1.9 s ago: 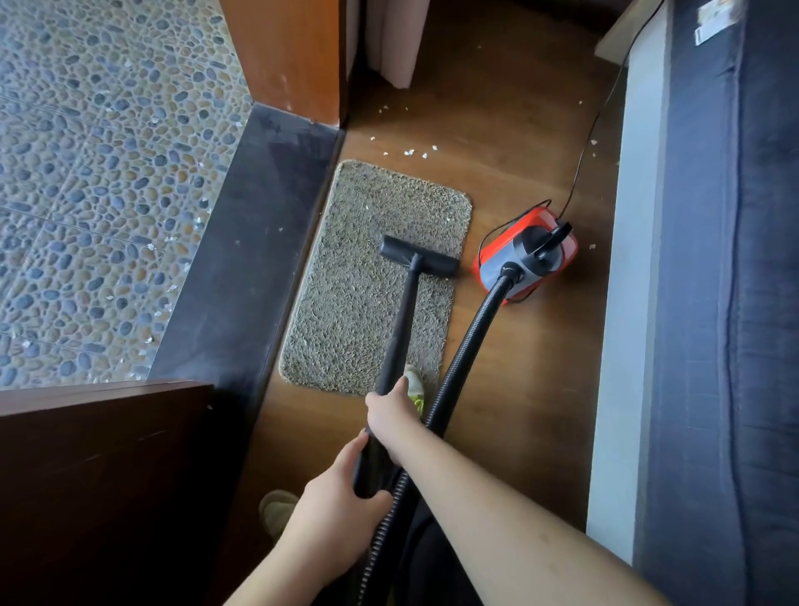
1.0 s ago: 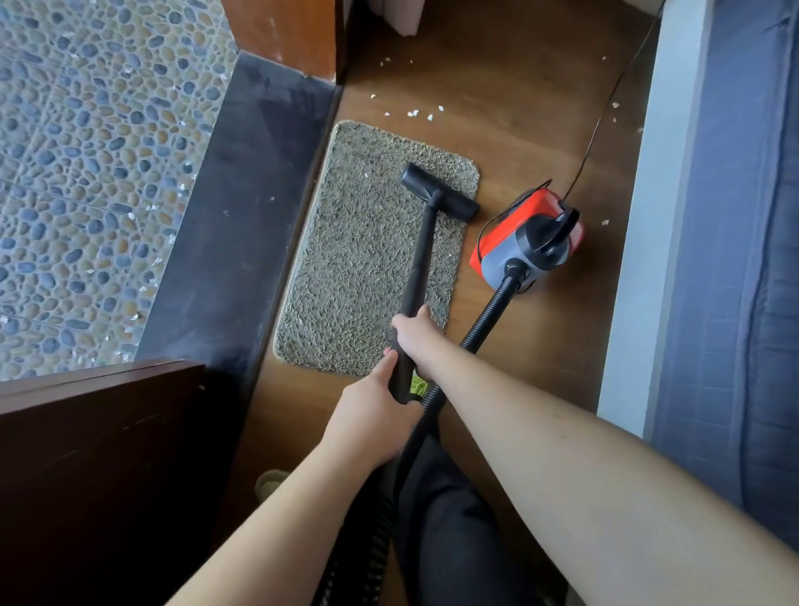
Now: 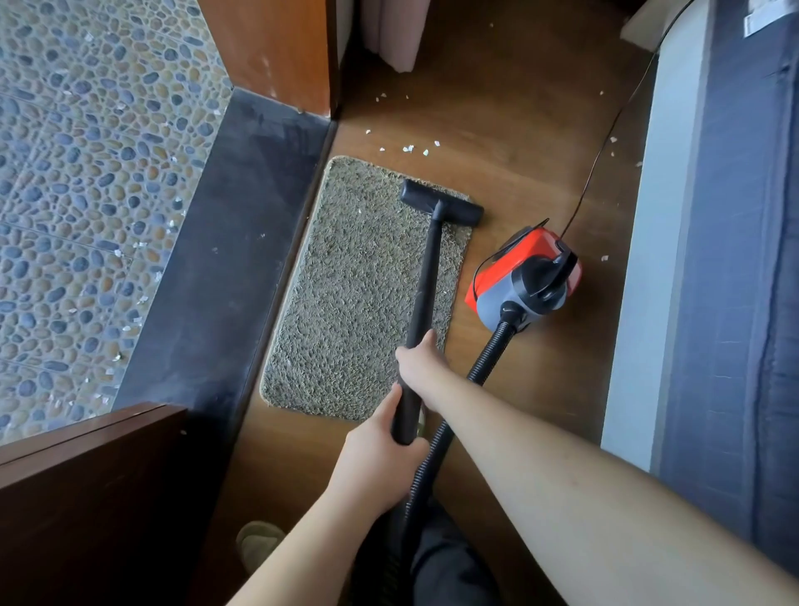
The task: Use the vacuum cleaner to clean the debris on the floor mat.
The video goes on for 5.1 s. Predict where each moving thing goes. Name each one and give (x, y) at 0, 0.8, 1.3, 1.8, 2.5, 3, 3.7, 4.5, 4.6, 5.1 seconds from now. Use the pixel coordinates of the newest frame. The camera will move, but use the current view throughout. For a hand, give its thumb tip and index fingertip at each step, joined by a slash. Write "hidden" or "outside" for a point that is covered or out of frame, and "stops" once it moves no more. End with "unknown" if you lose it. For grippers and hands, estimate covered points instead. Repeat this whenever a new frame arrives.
black vacuum wand with floor nozzle: (421, 316) (388, 360) (339, 332) (307, 381) (325, 333) (312, 372) (323, 331) (350, 261) (343, 259) (361, 323)
left hand: (422, 441)/(410, 373) (376, 519)/(366, 437) (333, 466)/(323, 395) (290, 564)/(284, 478) (335, 471)/(316, 397) (323, 534)/(300, 448) (357, 445)/(354, 415) (396, 342)/(387, 331) (389, 339)/(385, 328) (400, 445)/(395, 427)
right hand: (403, 346)/(433, 329) (371, 401)/(404, 374) (328, 363)/(365, 334) (301, 426)/(338, 388) (317, 368)/(356, 334) (314, 406)/(348, 372) (316, 356)/(337, 345) (350, 281)/(359, 289) (345, 282)/(355, 291) (358, 348)/(373, 341)

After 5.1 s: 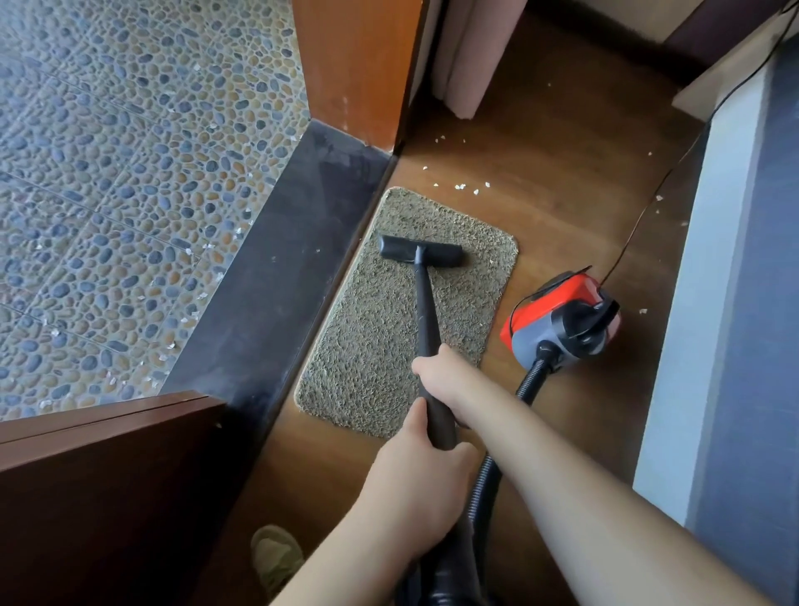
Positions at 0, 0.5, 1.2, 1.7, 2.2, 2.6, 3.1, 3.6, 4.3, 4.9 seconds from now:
black vacuum wand with floor nozzle: (428, 337) (499, 310) (494, 329) (474, 370) (480, 359) (505, 310) (493, 349) (473, 385) (497, 318) (464, 379)
left hand: (471, 448)/(462, 433) (541, 407)/(529, 385) (511, 425)/(511, 409) (482, 487)/(486, 470) (486, 490)/(492, 464) (517, 390)/(514, 385) (507, 447)/(500, 438) (480, 510)/(484, 489) (519, 405)/(508, 389) (481, 499)/(475, 480)
right hand: (415, 362)/(426, 358) (476, 333)/(483, 333) (470, 349)/(468, 354) (445, 395)/(445, 398) (454, 376)/(466, 374) (478, 332)/(473, 339) (461, 367)/(459, 371) (445, 401)/(453, 404) (471, 334)/(470, 342) (440, 397)/(446, 396)

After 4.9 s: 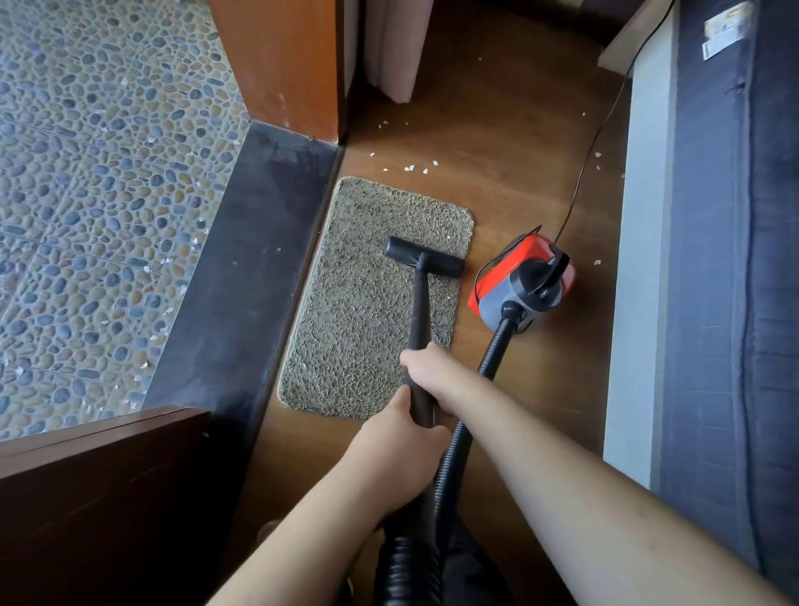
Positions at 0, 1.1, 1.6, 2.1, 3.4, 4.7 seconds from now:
black vacuum wand with floor nozzle: (419, 335) (437, 199) (409, 230) (417, 221) (405, 136) (454, 151)
left hand: (440, 429)/(435, 416) (485, 258)/(481, 220) unknown
right hand: (404, 357)/(412, 358) (422, 244)/(435, 248) (402, 252)/(420, 244) (407, 259)/(424, 251) (397, 169)/(411, 172) (438, 194)/(438, 201)

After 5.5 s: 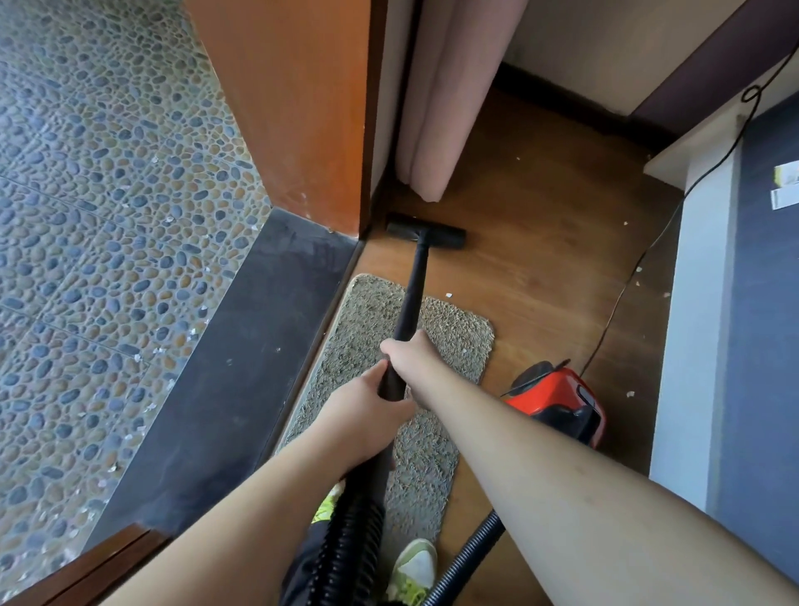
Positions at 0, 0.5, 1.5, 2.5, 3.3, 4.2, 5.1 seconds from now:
black vacuum wand with floor nozzle: (406, 322) (396, 287) (463, 431) (413, 574) (429, 535) (408, 602) (418, 508)
left hand: (410, 403)/(403, 361) (403, 357)/(396, 321) (489, 572)/(467, 491) outside outside outside outside/(390, 556)
right hand: (386, 346)/(401, 341) (376, 312)/(384, 310) (432, 458)/(436, 448) (383, 586)/(392, 569) (402, 553)/(409, 540) outside/(385, 603) (383, 508)/(385, 512)

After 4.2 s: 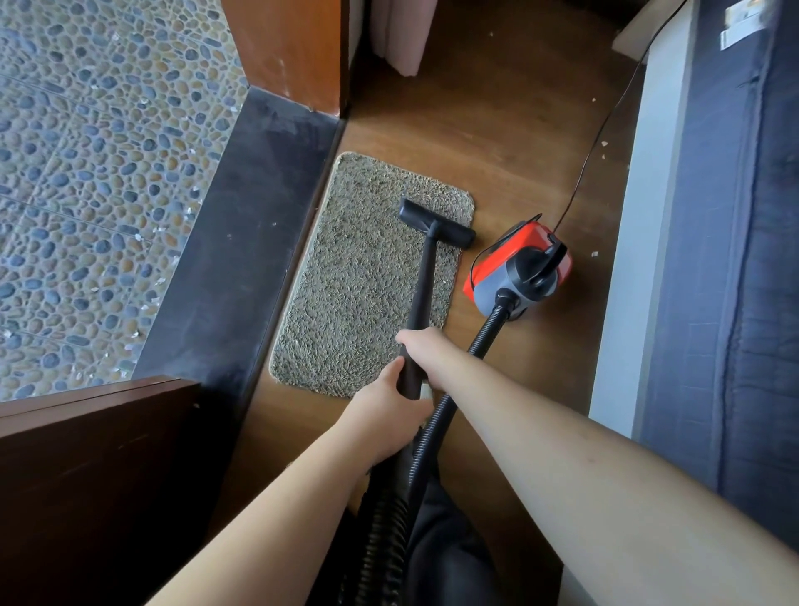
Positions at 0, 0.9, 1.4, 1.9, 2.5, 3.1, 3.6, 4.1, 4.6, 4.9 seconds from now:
black vacuum wand with floor nozzle: (418, 315) (421, 253) (422, 272) (396, 313) (437, 279) (433, 292) (418, 310) (438, 283) (444, 281) (408, 307)
left hand: (429, 397)/(401, 349) (401, 313)/(403, 274) (407, 352)/(405, 303) (375, 407)/(367, 346) (441, 364)/(425, 313) (437, 371)/(423, 323) (418, 404)/(401, 345) (453, 359)/(447, 334) (461, 363)/(452, 334) (410, 406)/(402, 350)
right hand: (393, 336)/(399, 343) (391, 271)/(392, 283) (394, 297)/(403, 307) (363, 336)/(378, 341) (415, 301)/(422, 305) (405, 316)/(409, 321) (396, 335)/(401, 339) (417, 306)/(417, 312) (424, 310)/(432, 314) (379, 337)/(396, 336)

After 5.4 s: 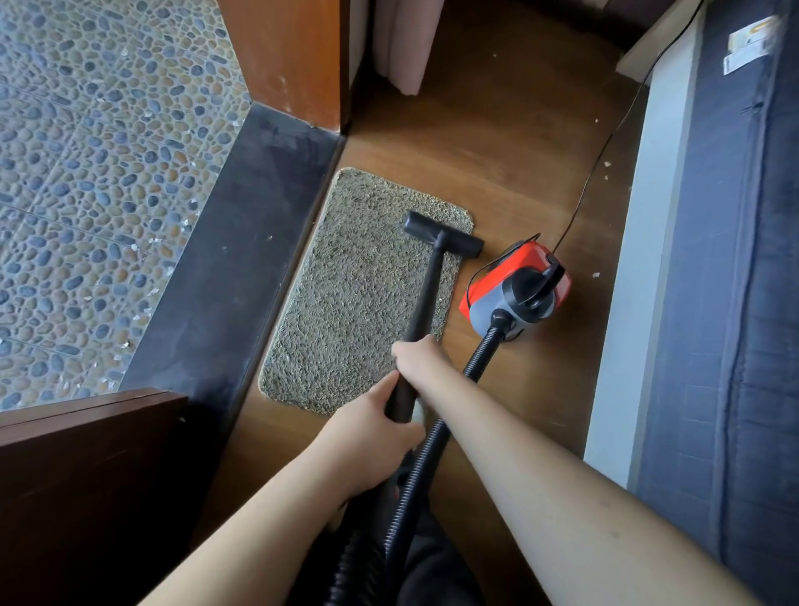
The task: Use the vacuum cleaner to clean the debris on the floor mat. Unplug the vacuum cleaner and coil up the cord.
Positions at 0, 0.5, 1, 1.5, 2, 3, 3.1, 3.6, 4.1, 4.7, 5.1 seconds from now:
black vacuum wand with floor nozzle: (419, 325) (416, 323) (397, 409) (410, 446) (434, 400) (442, 419) (440, 415) (376, 393) (398, 338) (485, 290) (523, 240)
left hand: (417, 423)/(424, 377) (415, 419)/(418, 381) (399, 553)/(399, 480) outside/(405, 518) (454, 527)/(436, 453) (467, 540)/(463, 516) (466, 540)/(462, 520) (404, 521)/(393, 455) (405, 433)/(386, 399) (507, 319)/(483, 314) (571, 262)/(532, 272)
right hand: (395, 348)/(409, 347) (396, 342)/(406, 348) (375, 431)/(394, 431) (386, 472)/(402, 468) (411, 411)/(416, 413) (419, 427)/(418, 427) (412, 425)/(412, 432) (366, 419)/(376, 418) (384, 374)/(372, 384) (509, 300)/(492, 303) (584, 266)/(567, 265)

